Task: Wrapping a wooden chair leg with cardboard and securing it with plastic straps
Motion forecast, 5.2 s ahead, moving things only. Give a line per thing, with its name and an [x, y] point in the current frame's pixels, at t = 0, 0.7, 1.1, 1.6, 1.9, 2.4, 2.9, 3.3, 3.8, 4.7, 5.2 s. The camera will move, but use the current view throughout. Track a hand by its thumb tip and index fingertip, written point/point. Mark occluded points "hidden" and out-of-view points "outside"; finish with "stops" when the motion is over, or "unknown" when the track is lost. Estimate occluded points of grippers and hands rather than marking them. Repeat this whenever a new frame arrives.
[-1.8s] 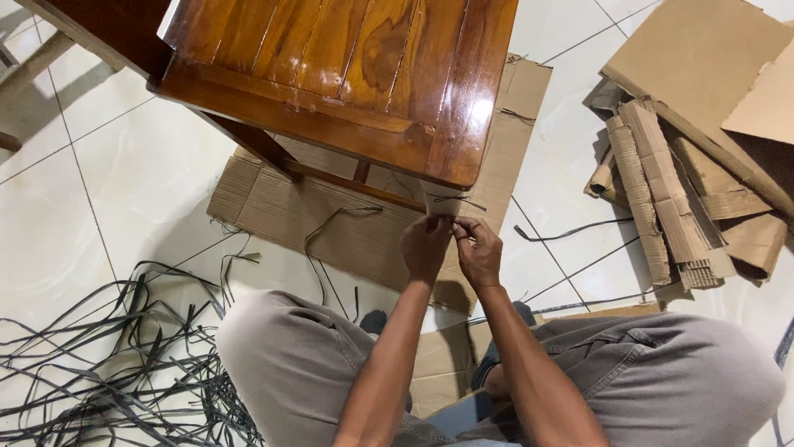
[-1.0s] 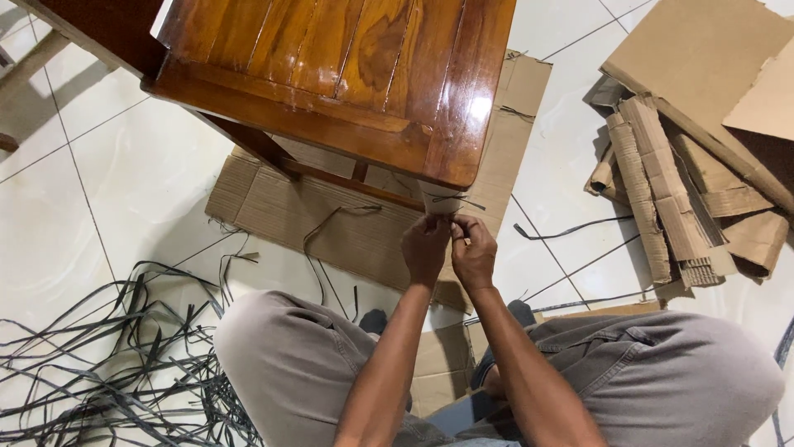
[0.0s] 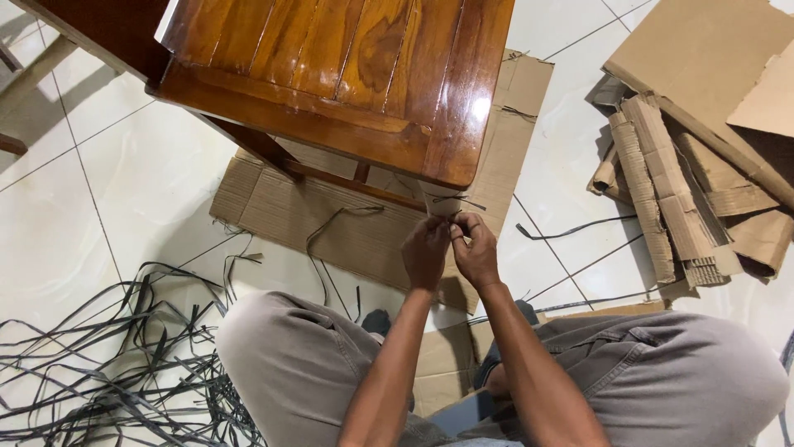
black plastic strap: hidden hidden hidden hidden hidden hidden hidden hidden hidden [329, 349] [316, 335]
left hand: [445, 225]/[442, 224] [442, 222]/[442, 222] [442, 221]/[440, 222] [440, 220]/[438, 220] [438, 221]/[436, 223] [436, 226]/[435, 224] [426, 243]/[426, 240] [414, 271]/[410, 269] [373, 304]/[370, 299] [291, 363]/[288, 360] [315, 340]/[314, 332]
right hand: [454, 226]/[453, 223] [452, 226]/[449, 221] [461, 221]/[467, 216] [469, 211]/[479, 212] [471, 213]/[481, 217] [448, 244]/[451, 241] [441, 260]/[442, 257] [436, 283]/[439, 281] [391, 304]/[390, 300] [331, 341]/[334, 337] [310, 320]/[317, 323]

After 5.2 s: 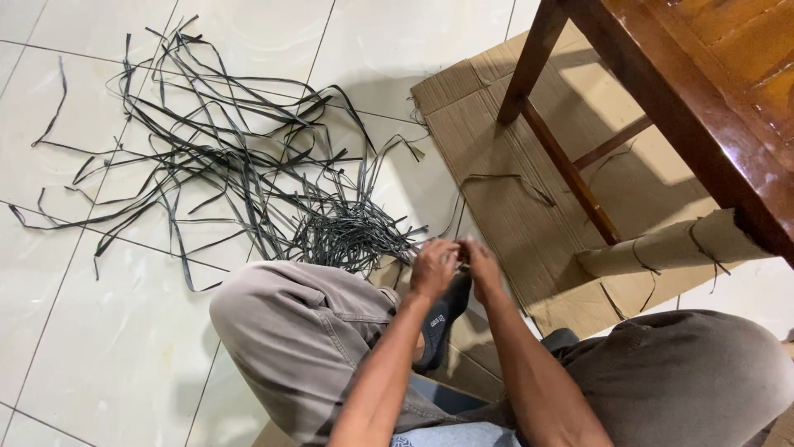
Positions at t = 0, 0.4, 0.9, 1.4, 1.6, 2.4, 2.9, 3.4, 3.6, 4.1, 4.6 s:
black plastic strap: [457, 252] [465, 250] [509, 270] [571, 320] [595, 336] [630, 314] [620, 294] [614, 289] [611, 287] [605, 282] [620, 296]
left hand: [452, 255]/[458, 248] [456, 258]/[459, 252] [495, 273]/[489, 274] [548, 313]/[547, 307] [571, 322]/[573, 309] [612, 289]/[608, 278] [604, 284]/[602, 259] [564, 270]/[553, 270] [574, 263]/[565, 262] [582, 257]/[570, 257] [598, 288]/[592, 287]
right hand: [465, 237]/[459, 244] [487, 230]/[483, 232] [549, 243]/[546, 239] [626, 313]/[620, 318] [642, 338]/[638, 340] [671, 336]/[672, 337] [659, 303]/[654, 300] [647, 277]/[638, 276] [649, 273]/[644, 273] [643, 282]/[639, 283] [632, 302]/[627, 302]

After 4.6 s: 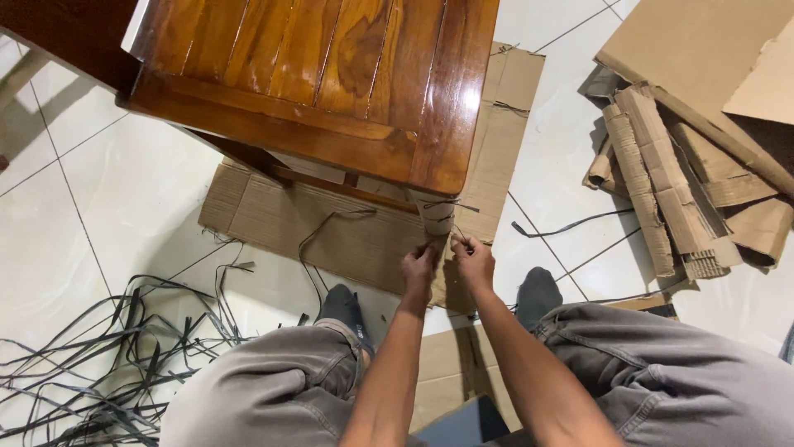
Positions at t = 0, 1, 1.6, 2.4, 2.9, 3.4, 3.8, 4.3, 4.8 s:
black plastic strap: [449, 238] [441, 260] [440, 253] stops
left hand: [435, 243]/[435, 244] [440, 252]/[438, 256] [439, 258]/[438, 257] [425, 255]/[427, 249] [421, 254]/[424, 249] [428, 254]/[427, 251] [429, 240]/[432, 248] [432, 246]/[431, 243] [440, 245]/[433, 242]
right hand: [451, 241]/[453, 241] [443, 269]/[444, 264] [441, 249]/[441, 248] [441, 255]/[440, 247] [438, 255]/[438, 246] [440, 253]/[442, 250] [445, 249]/[443, 246] stops

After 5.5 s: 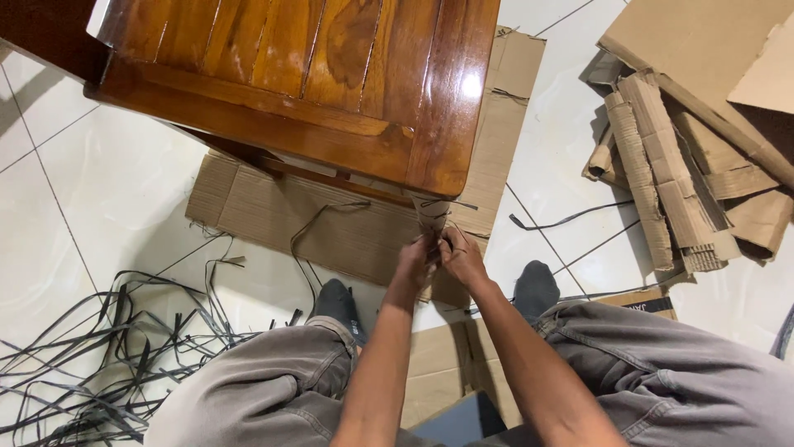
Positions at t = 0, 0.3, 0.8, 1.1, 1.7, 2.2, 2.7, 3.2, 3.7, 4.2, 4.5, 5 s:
black plastic strap: [437, 242] [437, 242] [437, 242] [439, 241] [438, 242] [439, 243] [437, 244] [430, 253] [436, 225] hidden hidden hidden
left hand: [433, 232]/[431, 239] [433, 235]/[437, 237] [435, 237]/[437, 239] [436, 234]/[439, 237] [430, 233]/[427, 232] [431, 235]/[433, 237] [432, 232]/[429, 236] [425, 236]/[424, 235] [406, 219]/[403, 225] [411, 220]/[406, 232] [411, 219]/[409, 230] [409, 215]/[412, 226]
right hand: [441, 243]/[442, 238] [441, 243]/[443, 237] [441, 243]/[441, 239] [441, 243]/[442, 239] [441, 244]/[441, 240] [441, 244]/[441, 240] [439, 245]/[440, 241] [436, 262]/[436, 258] [462, 208]/[462, 211] [442, 160]/[441, 162] [444, 176]/[444, 173] [440, 190]/[440, 181]

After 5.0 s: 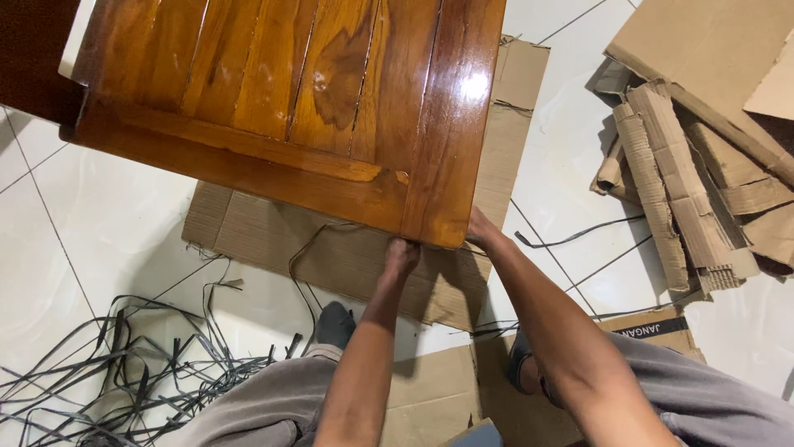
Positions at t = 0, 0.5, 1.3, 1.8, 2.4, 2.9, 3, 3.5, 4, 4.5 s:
black plastic strap: hidden hidden [443, 249] [449, 271] [448, 272] [446, 266] [447, 267] [448, 267] [446, 257] [445, 254]
left hand: [413, 231]/[415, 241] [407, 234]/[413, 242] [421, 248]/[422, 249] [451, 258]/[447, 264] [447, 265]/[444, 266] [446, 264]/[443, 264] [447, 264]/[444, 265] [450, 270]/[440, 273] [435, 254]/[435, 254] [438, 256]/[438, 253]
right hand: [444, 209]/[444, 198] [446, 227]/[444, 213] [460, 259]/[463, 261] [451, 282]/[451, 276] [451, 276]/[453, 268] [451, 276]/[451, 268] [450, 275]/[451, 269] [450, 270]/[449, 265] [449, 264]/[449, 261] [452, 259]/[451, 253]

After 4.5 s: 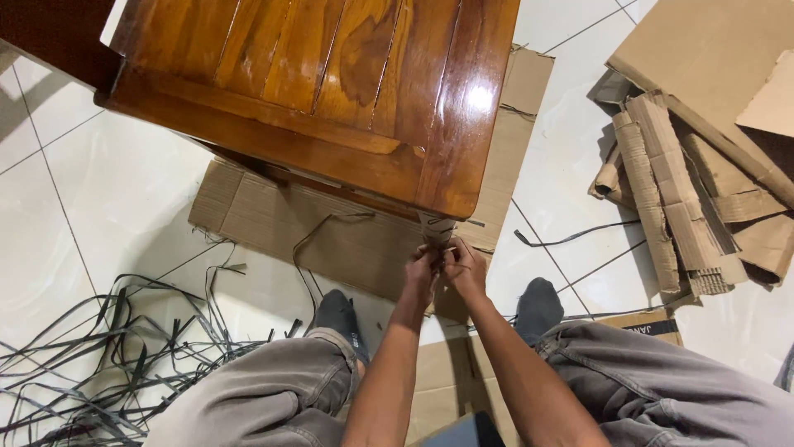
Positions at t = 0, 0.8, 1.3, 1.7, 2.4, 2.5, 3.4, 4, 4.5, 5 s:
right hand: [448, 253]/[448, 246] [461, 245]/[460, 242] [458, 229]/[464, 235] [463, 232]/[462, 234] [457, 254]/[451, 245] [455, 259]/[450, 249] [445, 249]/[446, 245] [447, 247]/[446, 247] [448, 243]/[449, 239] [446, 244]/[446, 239]

